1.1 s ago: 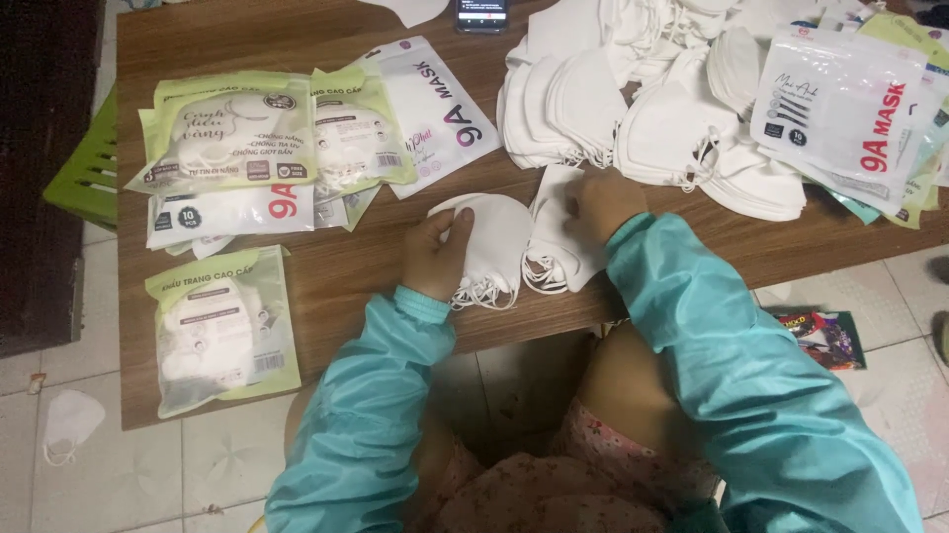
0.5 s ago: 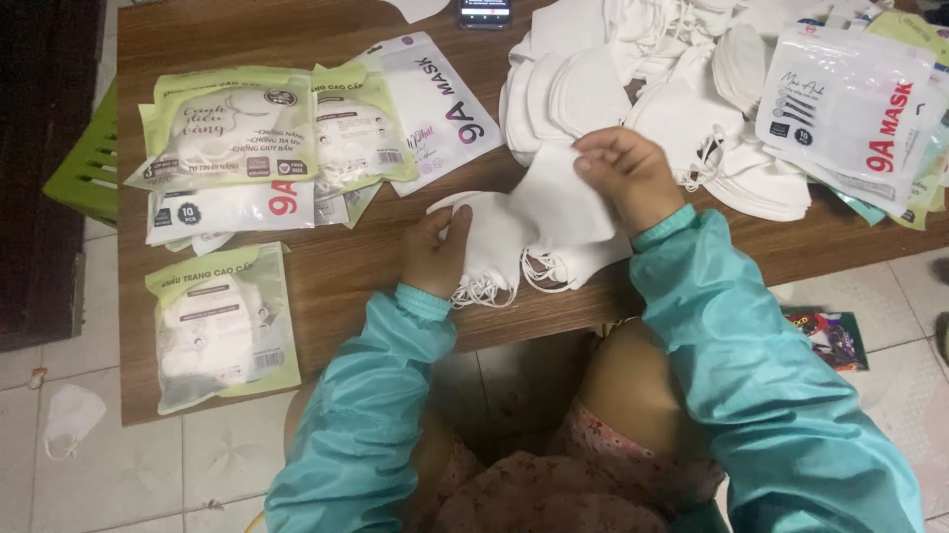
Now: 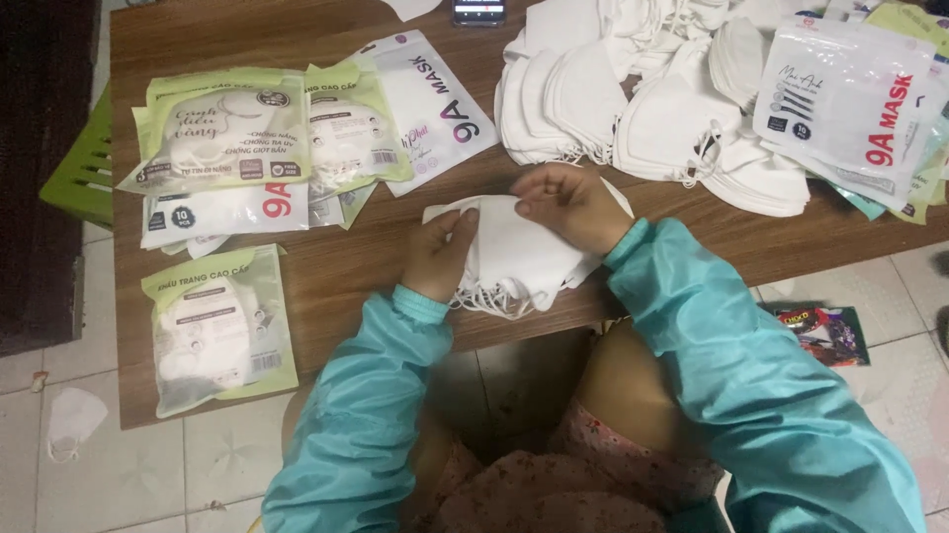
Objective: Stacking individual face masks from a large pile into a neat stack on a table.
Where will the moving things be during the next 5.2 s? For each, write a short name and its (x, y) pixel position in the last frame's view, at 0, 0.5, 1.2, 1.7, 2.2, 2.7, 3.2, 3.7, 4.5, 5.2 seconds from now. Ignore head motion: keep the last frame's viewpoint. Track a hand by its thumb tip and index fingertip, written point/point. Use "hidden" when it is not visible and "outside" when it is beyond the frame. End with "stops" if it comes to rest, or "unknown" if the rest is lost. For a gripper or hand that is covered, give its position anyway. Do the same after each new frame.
white folded face mask: (526, 249) (516, 255) (490, 237) (494, 228) (483, 230) hidden hidden hidden hidden hidden
white folded face mask: hidden hidden (563, 222) (573, 176) (607, 211) (519, 261) (478, 224) (485, 231) hidden hidden
white folded face mask: hidden hidden hidden (569, 230) (569, 230) (569, 230) (569, 230) (570, 217) (535, 230) (518, 249)
left hand: (478, 215)/(481, 221) (488, 219)/(482, 221) (461, 211)/(468, 213) (459, 220)/(469, 198) (454, 213)/(458, 202) (497, 231)/(491, 224) (446, 210)/(451, 206) (454, 213)/(458, 210) (458, 210)/(460, 209) (485, 220)/(487, 223)
right hand: (523, 211)/(518, 190) (515, 216)/(510, 196) (571, 219)/(570, 203) (593, 139)/(601, 131) (596, 152)/(593, 151) (511, 227)/(507, 211) (579, 202)/(582, 173) (575, 209)/(582, 161) (541, 203)/(537, 189) (516, 219)/(517, 213)

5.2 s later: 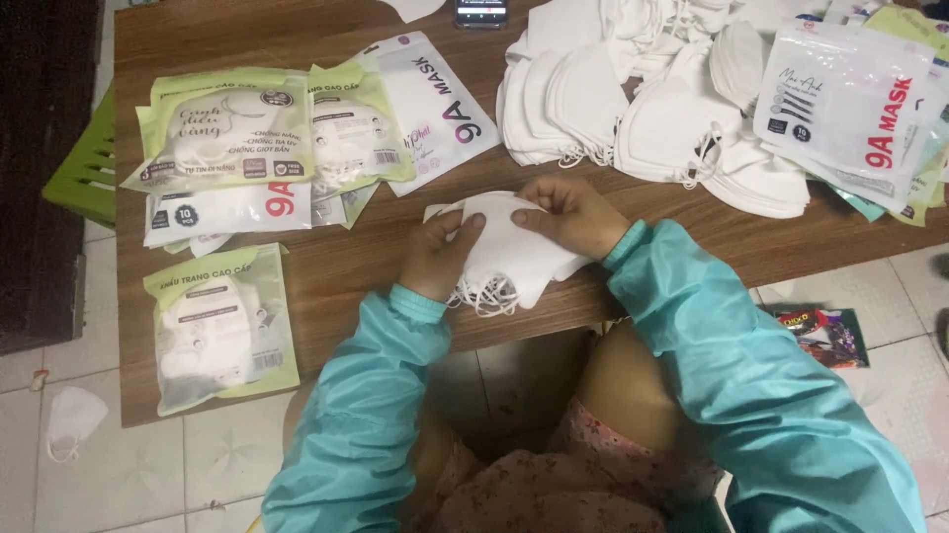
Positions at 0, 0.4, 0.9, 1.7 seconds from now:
white folded face mask: (519, 247) (516, 252) (492, 237) (484, 227)
left hand: (486, 220)/(488, 222) (480, 218)/(479, 221) (459, 210)/(464, 215) (444, 203)/(457, 203)
right hand: (517, 218)/(518, 212) (512, 218)/(514, 210) (559, 217)/(568, 181) (571, 209)/(570, 189)

